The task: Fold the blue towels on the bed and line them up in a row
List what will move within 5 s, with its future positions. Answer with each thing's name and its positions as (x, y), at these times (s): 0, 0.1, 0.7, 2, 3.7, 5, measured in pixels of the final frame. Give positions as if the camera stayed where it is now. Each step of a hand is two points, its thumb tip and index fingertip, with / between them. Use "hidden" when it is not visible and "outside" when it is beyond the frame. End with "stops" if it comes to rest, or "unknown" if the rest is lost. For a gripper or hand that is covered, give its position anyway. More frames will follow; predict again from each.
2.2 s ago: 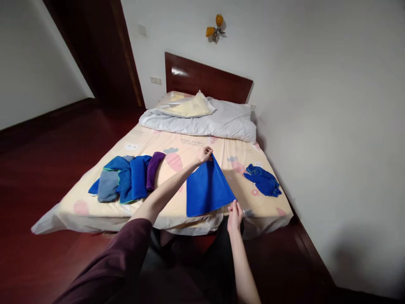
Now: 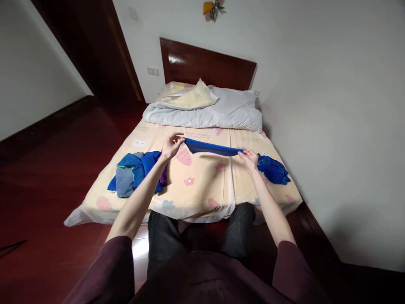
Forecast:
blue towel: (211, 148) (211, 153) (207, 175) (204, 187) (204, 188) (201, 181)
left hand: (185, 140)/(184, 136) (186, 151)/(184, 147) (186, 190)/(185, 187) (183, 197)/(179, 197) (188, 165)/(187, 166) (194, 166)/(190, 161)
right hand: (238, 153)/(241, 149) (234, 162)/(238, 157) (223, 192)/(227, 192) (220, 195)/(228, 196) (223, 166)/(224, 166) (211, 167)/(214, 162)

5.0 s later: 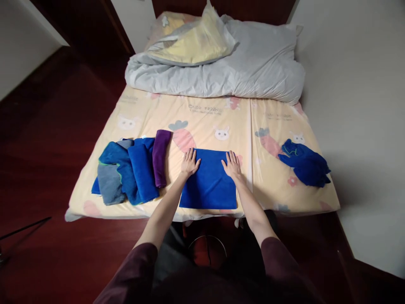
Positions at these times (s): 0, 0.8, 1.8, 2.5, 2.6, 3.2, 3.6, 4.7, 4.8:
left hand: (200, 159)/(195, 150) (184, 217)/(182, 203) (184, 206)/(181, 208) (185, 215)/(183, 208) (186, 214)/(184, 206) (183, 200)/(181, 198) stops
right hand: (223, 160)/(227, 152) (233, 218)/(234, 206) (234, 208)/(234, 211) (233, 215)/(233, 208) (232, 213)/(233, 206) (235, 200)/(235, 199) stops

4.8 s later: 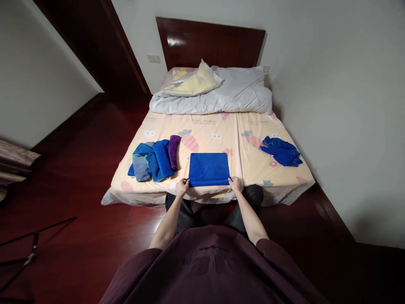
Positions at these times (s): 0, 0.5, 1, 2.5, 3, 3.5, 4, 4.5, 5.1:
left hand: (189, 180)/(188, 181) (188, 179)/(188, 180) (189, 178)/(188, 179) (191, 184)/(192, 181) (190, 181)/(190, 181) (191, 181)/(190, 182) (191, 182)/(190, 183) (190, 183)/(189, 183) (195, 185)/(196, 178)

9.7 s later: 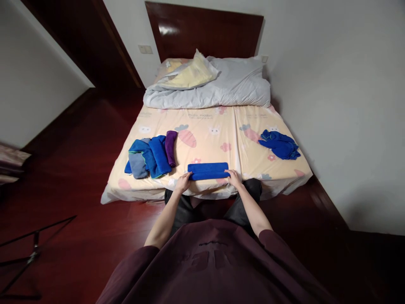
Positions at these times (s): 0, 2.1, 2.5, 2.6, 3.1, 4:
blue towel: (208, 171) (206, 174) (207, 173) (206, 173) (200, 161) (176, 152)
left hand: (188, 183)/(193, 173) (200, 182)/(200, 184) unknown
right hand: (230, 177)/(223, 171) (227, 174)/(222, 170) (228, 177)/(223, 171) (228, 179)/(223, 172) (202, 174)/(205, 160) (178, 163)/(180, 155)

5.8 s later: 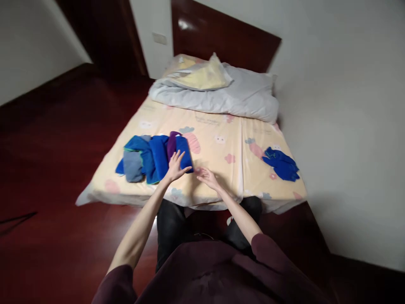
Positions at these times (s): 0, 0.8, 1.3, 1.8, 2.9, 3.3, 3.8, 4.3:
blue towel: (283, 165) (283, 165) (283, 165) (294, 171) (256, 202) (245, 198) (249, 207) (222, 210)
left hand: (196, 166)/(188, 150) (196, 162)/(196, 156) (188, 163)/(191, 156) unknown

